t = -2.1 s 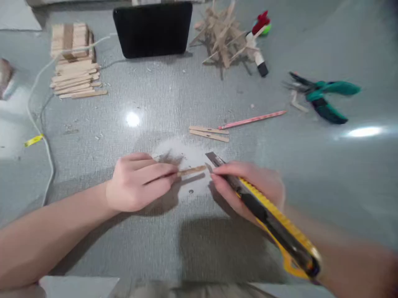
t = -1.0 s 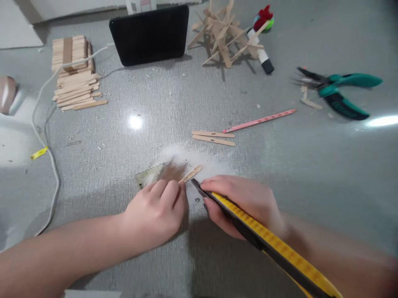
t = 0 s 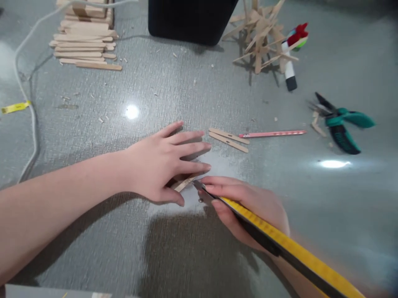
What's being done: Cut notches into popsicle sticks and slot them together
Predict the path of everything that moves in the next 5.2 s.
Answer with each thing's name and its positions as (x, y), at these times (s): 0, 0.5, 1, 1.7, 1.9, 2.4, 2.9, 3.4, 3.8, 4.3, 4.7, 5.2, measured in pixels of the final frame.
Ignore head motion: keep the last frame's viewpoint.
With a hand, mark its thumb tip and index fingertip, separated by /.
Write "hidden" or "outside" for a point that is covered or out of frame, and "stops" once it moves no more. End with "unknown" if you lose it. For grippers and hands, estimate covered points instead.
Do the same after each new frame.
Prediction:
yellow and black utility knife: (264, 232) (260, 228) (251, 233) (249, 240) (250, 237) (253, 231) (248, 230) (251, 230) (243, 232) (253, 232) (246, 223) (237, 225)
right hand: (216, 198)/(205, 194) (215, 197)/(202, 192) (210, 198)/(200, 195) (209, 202)/(200, 203) unknown

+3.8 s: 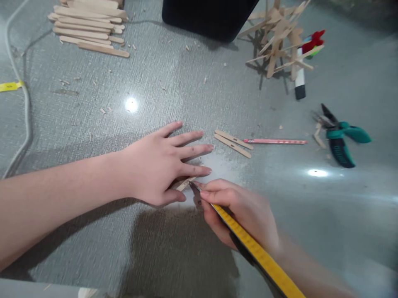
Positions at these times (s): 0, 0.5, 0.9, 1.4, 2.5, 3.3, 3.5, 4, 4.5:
yellow and black utility knife: (244, 238) (253, 239) (248, 230) (238, 230) (235, 230) (233, 234) (235, 237) (240, 224) (237, 224)
right hand: (208, 200)/(202, 204) (211, 203)/(207, 209) (209, 200)/(202, 194) (204, 199)/(195, 197) (204, 196)/(198, 200) (203, 200)/(198, 206) (204, 205)/(199, 212) (208, 200)/(201, 193) (205, 197)/(198, 191)

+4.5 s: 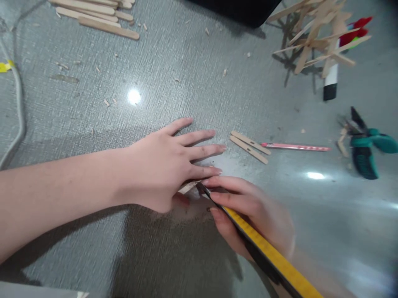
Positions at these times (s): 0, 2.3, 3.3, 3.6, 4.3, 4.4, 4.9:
yellow and black utility knife: (255, 242) (253, 242) (250, 255) (259, 256) (248, 250) (246, 251) (241, 258)
right hand: (215, 204)/(210, 200) (225, 217)/(220, 217) (224, 206)/(249, 258) (232, 211)/(250, 258) (221, 205)/(244, 249) (220, 205)/(240, 252) (219, 221)/(224, 249)

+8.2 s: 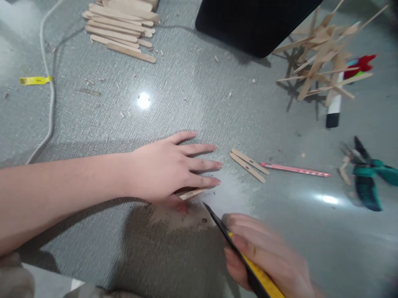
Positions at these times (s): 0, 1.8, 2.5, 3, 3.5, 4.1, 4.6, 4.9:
yellow and black utility knife: (249, 265) (239, 253) (234, 256) (237, 254) (240, 251) (238, 251) (234, 256) (233, 258)
left hand: (187, 205)/(215, 187) (193, 200)/(214, 185) (194, 197)/(214, 185) (196, 196)/(213, 184) (195, 197)/(214, 187) (194, 196)/(213, 187) stops
right hand: (232, 239)/(226, 239) (220, 219)/(227, 245) (214, 215)/(228, 250) unknown

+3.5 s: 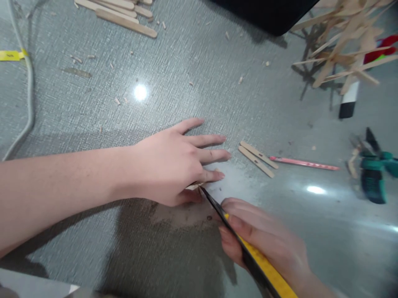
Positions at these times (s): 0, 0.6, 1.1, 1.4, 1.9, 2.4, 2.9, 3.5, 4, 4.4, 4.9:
yellow and black utility knife: (250, 252) (249, 252) (243, 257) (242, 260) (246, 255) (242, 263) (244, 256) (244, 258) (257, 275) outside hidden
wooden popsicle stick: (197, 185) (196, 185) (198, 185) (198, 184) (197, 185) (198, 183) (196, 183) (196, 184) (196, 182) (209, 180) (210, 183)
left hand: (198, 193)/(219, 182) (198, 193)/(218, 183) (197, 191)/(219, 180) (199, 190)/(219, 178) (196, 193)/(218, 179) (200, 190)/(218, 176) (196, 193)/(218, 177) (196, 193)/(217, 177) (195, 191)/(214, 175) (204, 194)/(192, 177) (192, 197)/(182, 195)
right hand: (226, 218)/(229, 238) (225, 217)/(233, 241) (221, 213)/(234, 251) (221, 216)/(232, 250) (223, 215)/(231, 244) (220, 214)/(235, 255) (217, 213)/(232, 253) (219, 213)/(232, 254) (225, 223)/(230, 258) (247, 240)/(249, 244) unknown

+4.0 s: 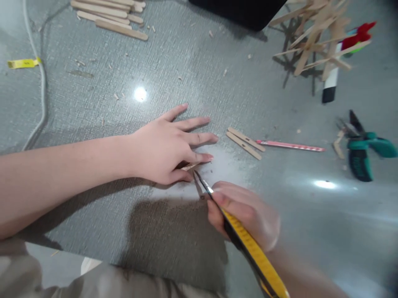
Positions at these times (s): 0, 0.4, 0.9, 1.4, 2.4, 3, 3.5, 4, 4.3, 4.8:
yellow and black utility knife: (240, 235) (284, 251) hidden hidden (222, 212) (223, 206) (232, 196) (231, 205) (230, 202) (230, 198)
wooden popsicle stick: (190, 166) (201, 162) (201, 164) (204, 161) (207, 159) (210, 156) (210, 153) (209, 158) stops
left hand: (190, 175)/(206, 159) (196, 174)/(186, 161) (185, 176)/(177, 177) (187, 167)/(188, 170) (196, 177)/(199, 167) (195, 166)/(202, 161) (200, 168)/(203, 166) (196, 168)/(195, 170) (198, 168)/(198, 169) (195, 165)/(198, 165)
right hand: (215, 198)/(218, 224) (233, 210)/(232, 208) unknown

